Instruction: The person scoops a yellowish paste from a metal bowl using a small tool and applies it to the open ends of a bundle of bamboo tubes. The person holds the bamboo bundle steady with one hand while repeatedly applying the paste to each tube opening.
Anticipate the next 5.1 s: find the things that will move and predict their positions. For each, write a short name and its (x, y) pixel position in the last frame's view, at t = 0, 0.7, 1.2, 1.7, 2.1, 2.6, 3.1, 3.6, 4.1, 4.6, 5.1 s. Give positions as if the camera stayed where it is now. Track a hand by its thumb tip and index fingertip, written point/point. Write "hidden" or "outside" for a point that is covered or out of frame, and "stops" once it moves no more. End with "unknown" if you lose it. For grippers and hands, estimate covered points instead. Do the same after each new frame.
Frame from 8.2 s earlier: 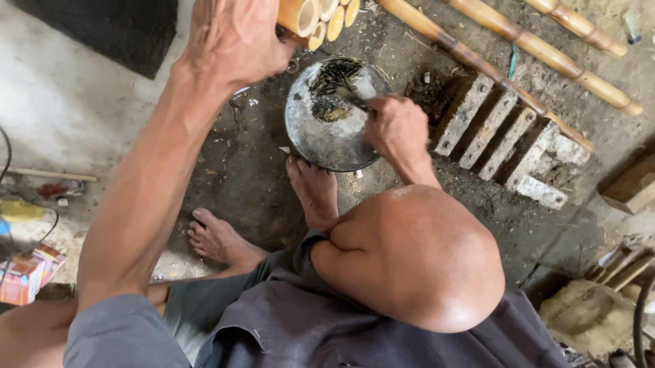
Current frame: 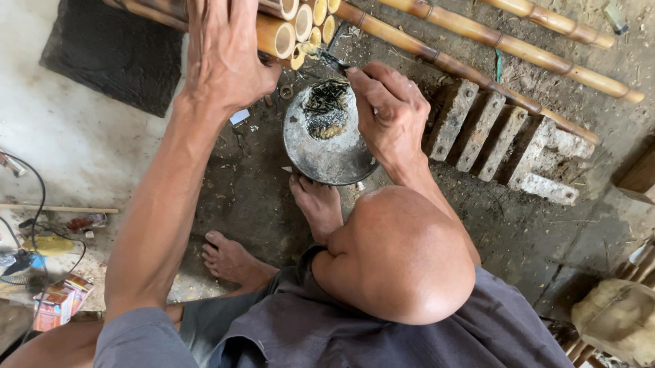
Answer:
bundle of bamboo tubes: (268, 20) (268, 20) (266, 22) (268, 28) (269, 32) (268, 34) (269, 31) (265, 27) (233, 38) (252, 46) (257, 44)
small black-handled knife: (337, 64) (322, 83) (316, 94) (338, 92) (342, 74) (344, 81) (339, 94) (351, 83) (339, 101) (323, 95) (332, 103)
right hand: (356, 76)/(351, 75) (332, 106)/(327, 93) (318, 115)/(317, 101) (348, 111)/(344, 103) (375, 79)/(354, 84) (371, 84)/(350, 85) (352, 101)/(342, 98) (364, 94)/(356, 102) (351, 105)/(341, 102) (345, 101)/(335, 96) (345, 113)/(334, 108)

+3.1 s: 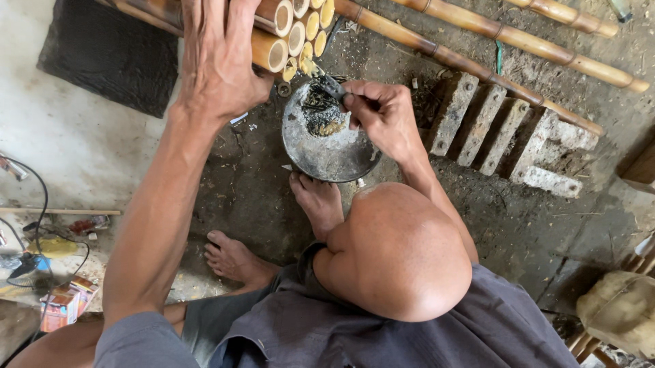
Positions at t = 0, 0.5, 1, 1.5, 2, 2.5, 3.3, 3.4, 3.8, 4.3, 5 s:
bundle of bamboo tubes: (264, 29) (261, 25) (227, 38) (247, 45) (253, 42) (258, 34) (259, 37) (258, 37) (259, 36) stops
small black-handled knife: (337, 91) (349, 80) (336, 99) (321, 93) (330, 100) (332, 88) (337, 80) (335, 88) (331, 91) (308, 100) (318, 84)
left hand: (277, 67)/outside (287, 62)/outside (230, 52)/outside (284, 77)/(238, 13) (261, 72)/(245, 7) (270, 71)/outside (257, 78)/outside (261, 74)/outside (264, 76)/outside (283, 63)/outside (271, 72)/outside
right hand: (350, 98)/(340, 95) (362, 91)/(354, 100) (348, 102)/(339, 100) (343, 98)/(333, 93) (343, 110)/(332, 106) (348, 106)/(341, 115) (360, 91)/(357, 110) (356, 95)/(351, 110) (339, 105)/(333, 100) (319, 120)/(315, 106) (330, 97)/(328, 93)

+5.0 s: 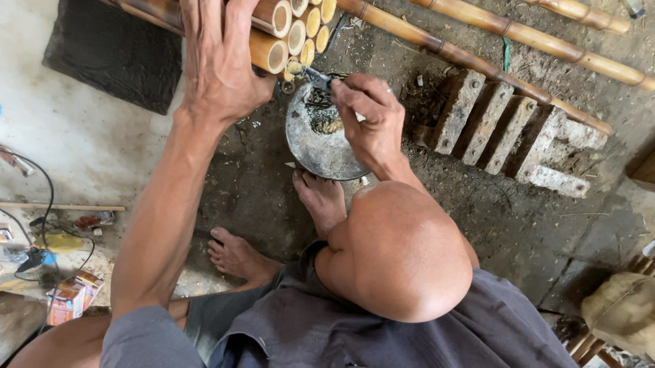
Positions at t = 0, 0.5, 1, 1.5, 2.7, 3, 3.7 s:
small black-handled knife: (322, 82) (317, 95) (325, 98) (315, 98) (323, 88) (323, 95) (355, 57)
left hand: (275, 69)/outside (280, 61)/outside (283, 56)/outside (282, 56)/outside (274, 60)/outside (282, 56)/outside (275, 59)/(252, 5)
right hand: (334, 95)/(332, 91) (321, 112)/(323, 99) (327, 116)/(329, 101) (321, 119)/(320, 104) (330, 103)/(330, 95) (330, 110)/(330, 99) (376, 68)/(367, 68)

